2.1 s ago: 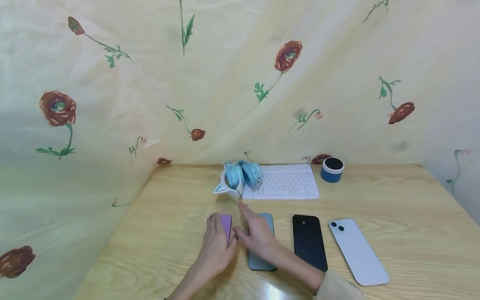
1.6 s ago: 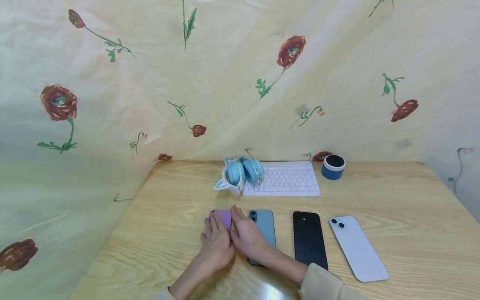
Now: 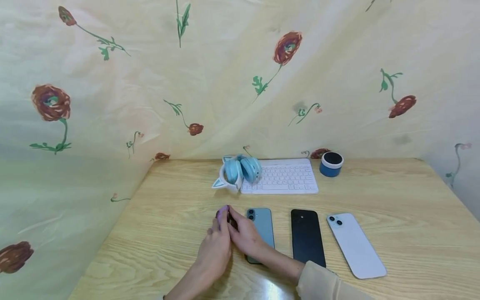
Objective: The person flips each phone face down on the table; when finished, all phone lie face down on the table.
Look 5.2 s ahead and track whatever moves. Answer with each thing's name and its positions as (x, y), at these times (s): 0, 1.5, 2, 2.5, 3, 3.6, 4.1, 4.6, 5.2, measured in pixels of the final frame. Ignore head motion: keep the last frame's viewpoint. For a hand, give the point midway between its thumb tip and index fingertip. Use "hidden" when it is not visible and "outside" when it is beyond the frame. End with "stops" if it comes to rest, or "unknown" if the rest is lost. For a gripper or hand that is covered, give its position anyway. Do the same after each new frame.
pink smartphone: (223, 227) (218, 235) stops
teal blue smartphone: (261, 234) (261, 234) (261, 234) (261, 234) (259, 233) (253, 233) (256, 224) (258, 225) (253, 233)
left hand: (234, 222) (230, 237) (238, 232) (278, 240) (280, 239) (279, 238) (273, 225) (265, 227) (265, 239)
right hand: (235, 213) (229, 223) (241, 221) (271, 219) (272, 218) (272, 219) (272, 210) (266, 214) (262, 223)

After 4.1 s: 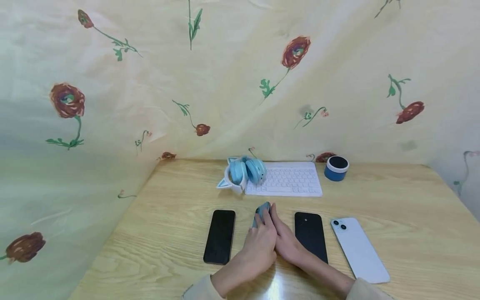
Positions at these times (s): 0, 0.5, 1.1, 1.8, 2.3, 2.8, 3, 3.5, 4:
teal blue smartphone: (259, 225) (261, 226) (256, 234) stops
black smartphone: (311, 239) (311, 239) (311, 239) (310, 240) (311, 239) (308, 235) (309, 234) (310, 227) (304, 234)
left hand: (277, 227) (268, 228) (269, 240) (322, 254) (333, 249) (331, 241) (332, 240) (317, 234) (312, 240)
right hand: (276, 212) (270, 215) (266, 224) (319, 215) (322, 216) (328, 217) (327, 211) (316, 210) (309, 218)

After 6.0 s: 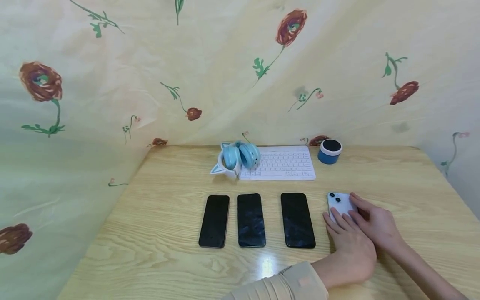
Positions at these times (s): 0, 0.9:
white smartphone: (346, 218) (333, 214)
left hand: (366, 227) (347, 222)
right hand: (359, 202) (340, 198)

